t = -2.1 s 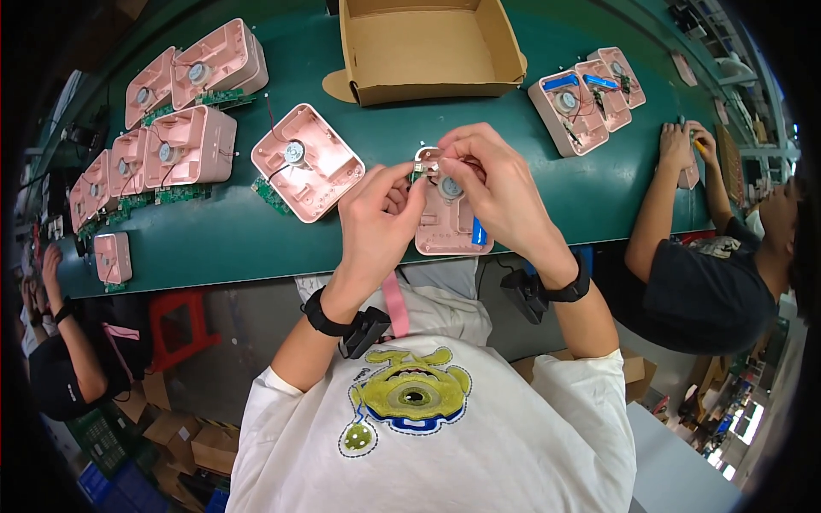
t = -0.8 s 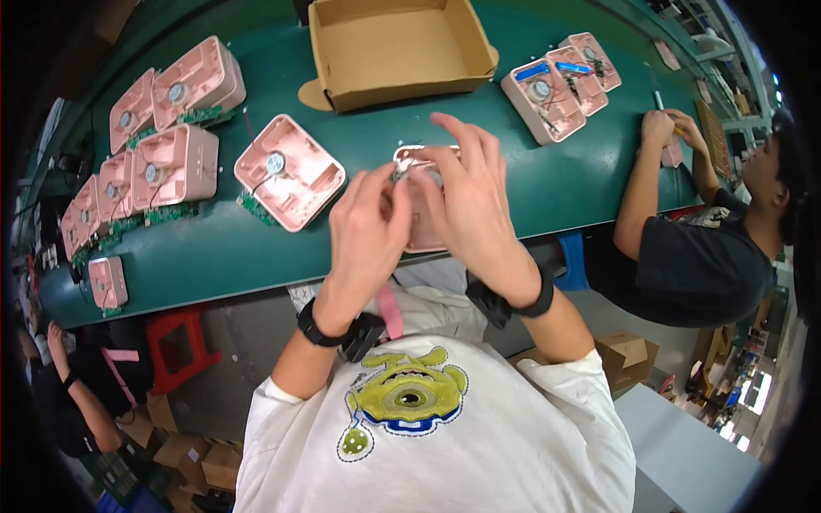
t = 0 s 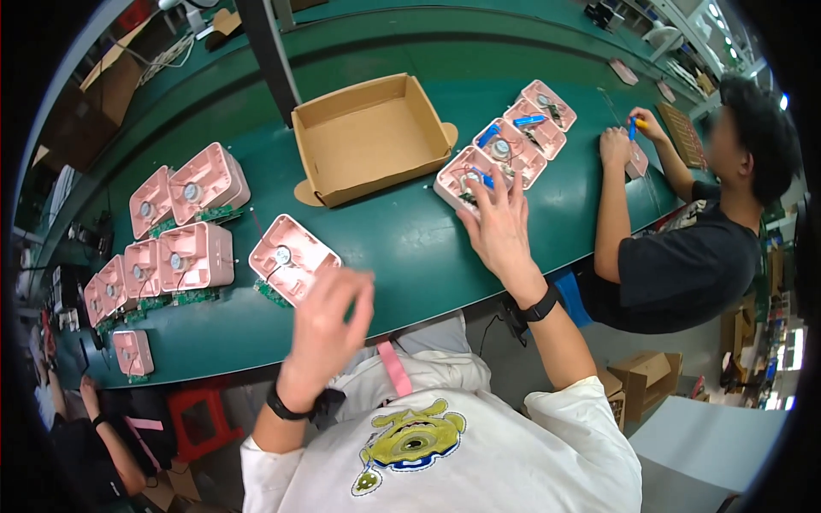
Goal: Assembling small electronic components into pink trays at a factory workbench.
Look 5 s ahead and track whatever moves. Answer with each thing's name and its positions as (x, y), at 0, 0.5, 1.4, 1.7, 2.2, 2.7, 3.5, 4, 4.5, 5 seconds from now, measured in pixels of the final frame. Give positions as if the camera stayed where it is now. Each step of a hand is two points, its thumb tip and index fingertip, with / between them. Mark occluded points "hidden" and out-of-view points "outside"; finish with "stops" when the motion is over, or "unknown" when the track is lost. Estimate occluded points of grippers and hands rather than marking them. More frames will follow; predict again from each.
pink tray with speaker and blue battery: (472, 181) (482, 159) (476, 117) stops
empty shallow cardboard box: (371, 139) (371, 133) (561, 405) (564, 419) (571, 477) outside outside outside outside outside
green circuit board: (470, 196) (484, 172) hidden hidden hidden hidden hidden hidden hidden hidden
left hand: (365, 287)/(365, 274) (334, 202)/(336, 191) (526, 363)/(547, 319) (554, 378)/(579, 364) (556, 437)/(561, 436) (601, 497)/(605, 496) outside outside (641, 491)/(632, 511) (617, 347)/(614, 345)
right hand: (465, 214)/(472, 181) (479, 187)/(499, 146) (576, 431)/(599, 412) (557, 449)/(574, 445) (576, 502)/(585, 501) outside outside outside outside outside

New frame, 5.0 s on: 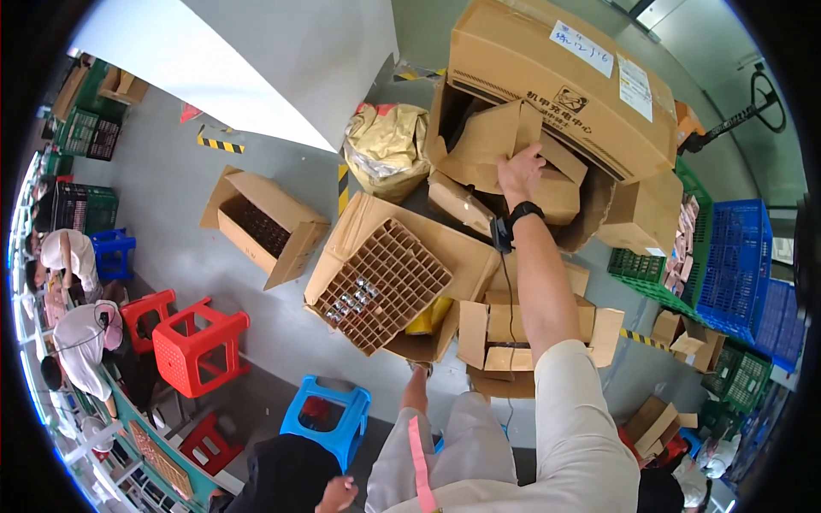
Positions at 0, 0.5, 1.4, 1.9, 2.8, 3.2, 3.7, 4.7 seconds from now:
empty shallow cardboard box: (494, 147) (490, 143) (614, 258) hidden hidden hidden hidden hidden
left hand: (355, 482)/(352, 474) (345, 480)/(343, 480) (536, 430)/(538, 426) (561, 350)/(560, 346) (548, 351)/(553, 337) (549, 349)/(554, 338) (554, 362)/(559, 358) (563, 366)/(559, 363)
right hand: (502, 158)/(531, 153) (483, 157)/(500, 156) (539, 426)/(539, 426) (555, 359)/(548, 359) (553, 363)/(552, 361) (549, 367)/(551, 366) stops

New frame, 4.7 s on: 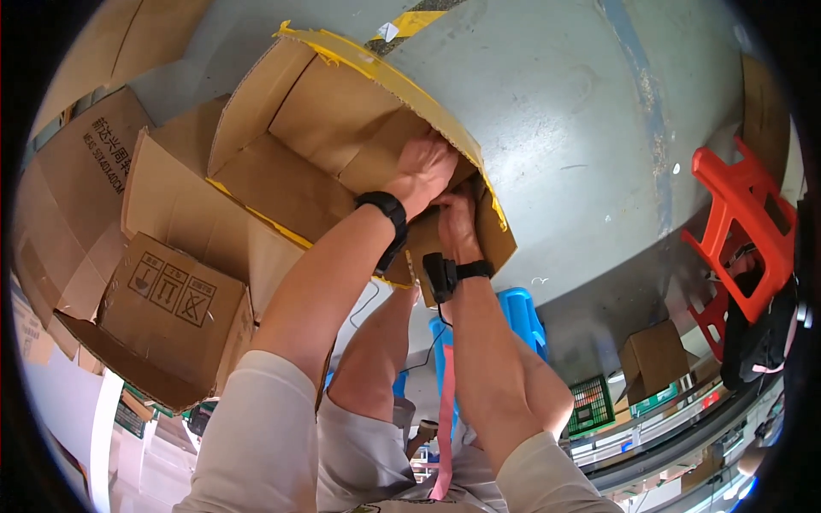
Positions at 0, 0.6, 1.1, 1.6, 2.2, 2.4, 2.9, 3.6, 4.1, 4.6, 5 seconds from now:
cardboard box of blue batteries: (408, 173) (420, 169) (399, 180) (395, 178) (433, 165) (438, 185) (449, 501) outside outside (526, 496) (532, 489)
left hand: (450, 163)/(451, 155) (433, 160)/(436, 139) (424, 145)/(414, 126) (416, 113)/(398, 66) (395, 91)/(405, 101) (385, 105)/(409, 111) (331, 404)/(360, 344) outside outside (533, 500)/(534, 495) (548, 489)/(558, 479)
right hand: (435, 192)/(447, 167) (437, 171)/(434, 159) (443, 182)/(452, 170) (409, 182)/(436, 166) (402, 213)/(461, 213) (415, 244)/(485, 236) outside outside outside (515, 503)/(513, 495) (515, 502)/(515, 489)

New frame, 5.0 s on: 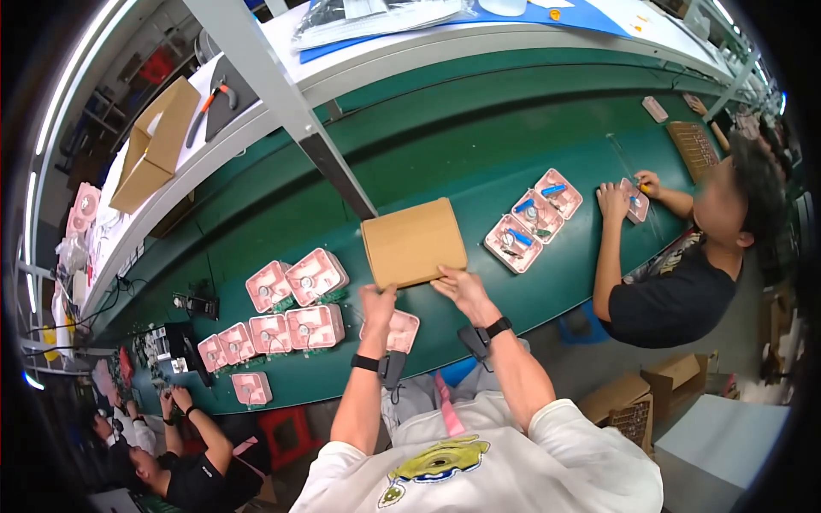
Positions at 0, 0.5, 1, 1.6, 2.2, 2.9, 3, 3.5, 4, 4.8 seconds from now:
cardboard box of blue batteries: (413, 242) (413, 245) (423, 263) (411, 241) (429, 257) (432, 258) (429, 259) (434, 256) (436, 261) (435, 268)
left hand: (390, 284)/(378, 285) (386, 286)/(374, 281) (367, 270)/(359, 241) (341, 201)/(336, 194) (366, 183)/(349, 188) (388, 221)/(383, 210) (383, 222)/(381, 216) (386, 217)/(399, 218) (382, 221)/(383, 215) (380, 225)/(388, 227)
right hand: (444, 266)/(442, 264) (456, 274)/(459, 274) (456, 253)/(447, 247) (462, 248)/(467, 251) (484, 269)/(488, 270) (478, 261)/(484, 252) (465, 247)/(473, 229) (451, 204)/(452, 188) (455, 201)/(455, 189) (454, 204)/(454, 213)

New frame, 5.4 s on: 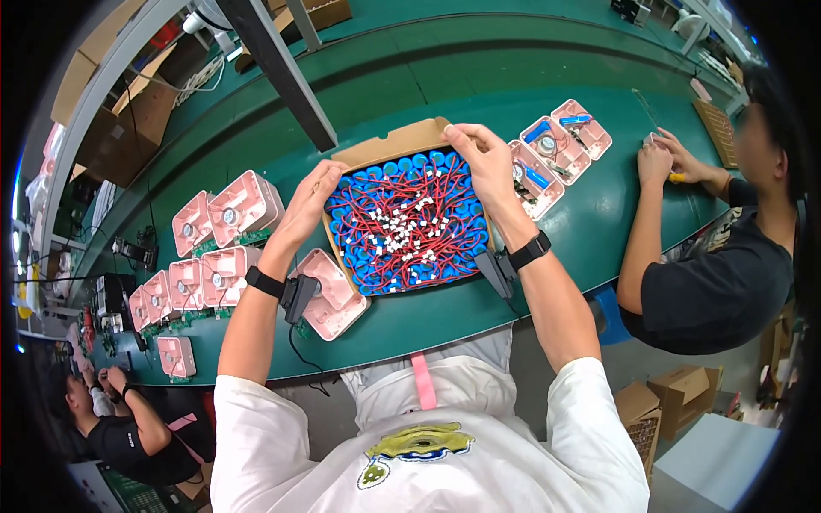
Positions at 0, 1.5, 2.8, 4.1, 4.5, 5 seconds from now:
cardboard box of blue batteries: (407, 221) (404, 214) (402, 185) (398, 177) (398, 180) (406, 174)
left hand: (341, 171)/(347, 175) (322, 146)/(327, 150) (321, 146)/(354, 146) (329, 133)/(354, 144) (355, 180)/(359, 189) (382, 230)/(378, 189)
right hand: (449, 128)/(443, 134) (452, 122)/(451, 119) (444, 106)/(455, 100) (432, 99)/(447, 110) (430, 134)/(452, 132) (444, 145)/(472, 131)

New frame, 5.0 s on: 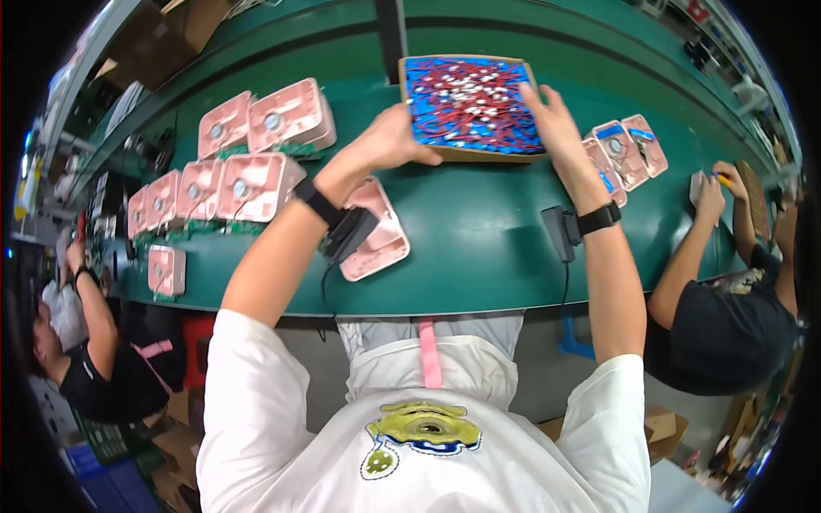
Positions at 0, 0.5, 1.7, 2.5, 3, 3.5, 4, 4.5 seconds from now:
pink tray with speaker: (369, 231) (353, 232) (467, 256) stops
green circuit board: (323, 254) (323, 254) (425, 242) (431, 243) (439, 248) (436, 245) (422, 246) (416, 244)
left hand: (433, 160)/(435, 119) (314, 262)/(294, 238) (434, 252)/(426, 239) (438, 251)/(431, 237) (440, 253)/(437, 242) (441, 249)/(438, 237) (434, 239)/(425, 232) (427, 241)/(420, 231)
right hand: (518, 86)/(541, 89) (396, 275)/(384, 247) (499, 210)/(487, 209) (458, 236)/(464, 235) (455, 241)/(459, 243) (451, 237)/(457, 237) (545, 141)/(545, 132) (561, 124)/(565, 122)

